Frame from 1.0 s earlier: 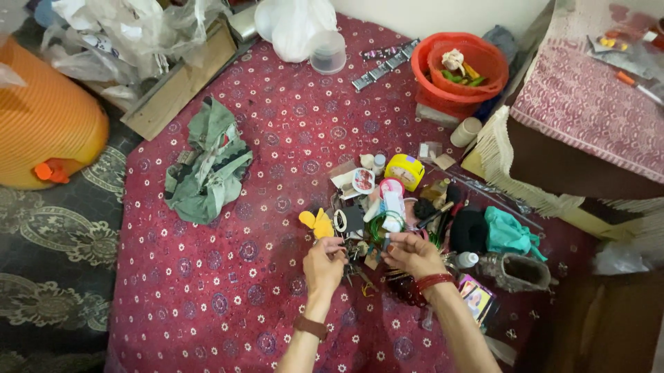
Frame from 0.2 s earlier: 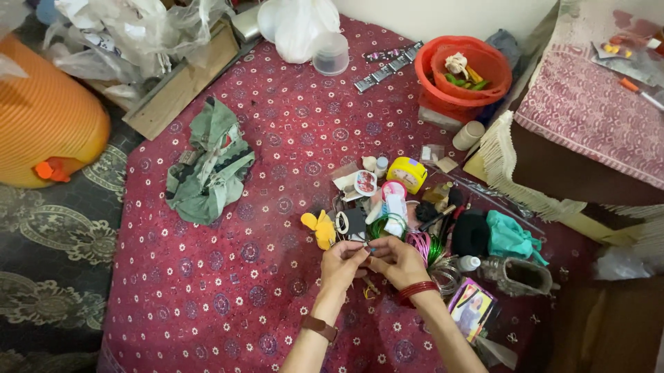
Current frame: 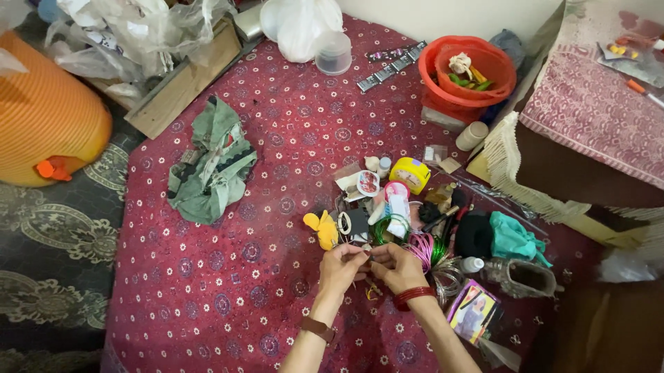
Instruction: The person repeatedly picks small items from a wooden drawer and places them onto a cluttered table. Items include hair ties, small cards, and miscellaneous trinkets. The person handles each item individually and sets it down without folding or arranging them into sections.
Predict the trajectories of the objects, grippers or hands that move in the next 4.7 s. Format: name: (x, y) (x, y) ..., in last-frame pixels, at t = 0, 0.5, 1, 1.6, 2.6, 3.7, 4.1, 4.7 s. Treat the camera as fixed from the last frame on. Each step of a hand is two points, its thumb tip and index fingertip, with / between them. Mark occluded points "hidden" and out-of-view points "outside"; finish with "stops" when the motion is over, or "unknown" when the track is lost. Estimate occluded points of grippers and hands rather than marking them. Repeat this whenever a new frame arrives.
small clear plastic bag: (397, 202) (397, 202) (397, 202) (384, 211) (375, 215) (356, 210) (357, 222) (370, 243)
small metal trinket with blue bead: (367, 250) (367, 250) (386, 257) (402, 250) (403, 244) (403, 240) (392, 235) (390, 235)
left hand: (365, 254)/(365, 253) (361, 251)/(363, 250) (381, 238)/(378, 236) (381, 232)/(380, 232) (374, 249)/(368, 229) (358, 223)/(355, 223) (348, 230)/(349, 226) (357, 249)/(357, 243)
right hand: (374, 267)/(374, 253) (372, 261)/(372, 254) (394, 267)/(392, 257) (407, 260)/(405, 252) (408, 249)/(408, 241) (408, 244)/(407, 234) (396, 244)/(394, 234) (393, 248)/(390, 231)

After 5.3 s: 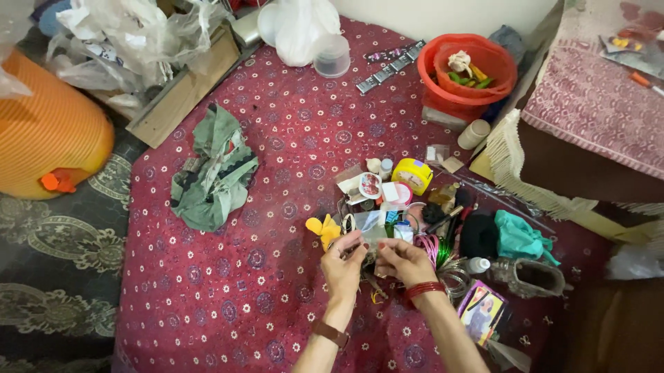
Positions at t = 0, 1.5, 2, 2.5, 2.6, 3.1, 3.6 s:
small clear plastic bag: (373, 237) (374, 259) (376, 264) (381, 265) (381, 263) (384, 256) (384, 253)
left hand: (364, 248)/(357, 232) (370, 262)/(365, 260) (368, 260)/(364, 257) (376, 259)/(370, 256) (376, 258)/(371, 255) (375, 257)/(372, 248) (391, 268)/(396, 254)
right hand: (385, 248)/(380, 245) (381, 254)/(377, 246) (392, 262)/(378, 251) (388, 256)/(389, 250) (386, 259)/(388, 252) (396, 259)/(392, 252) (396, 264)/(394, 237)

